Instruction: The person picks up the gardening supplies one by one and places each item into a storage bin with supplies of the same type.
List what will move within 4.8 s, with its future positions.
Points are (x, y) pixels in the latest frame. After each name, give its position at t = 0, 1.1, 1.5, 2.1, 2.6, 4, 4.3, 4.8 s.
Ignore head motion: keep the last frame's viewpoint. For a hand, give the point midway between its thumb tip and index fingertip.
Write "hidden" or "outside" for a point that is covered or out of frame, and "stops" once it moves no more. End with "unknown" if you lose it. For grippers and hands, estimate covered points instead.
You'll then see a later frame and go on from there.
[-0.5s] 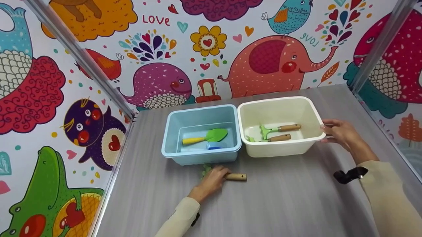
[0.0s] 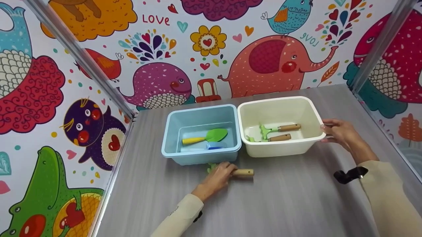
green hand rake with wooden handle: (231, 172) (240, 167) (247, 164) (254, 152) (254, 133) (272, 119) stops
left hand: (234, 174) (243, 171) (249, 168) (256, 155) (256, 136) (275, 122) stops

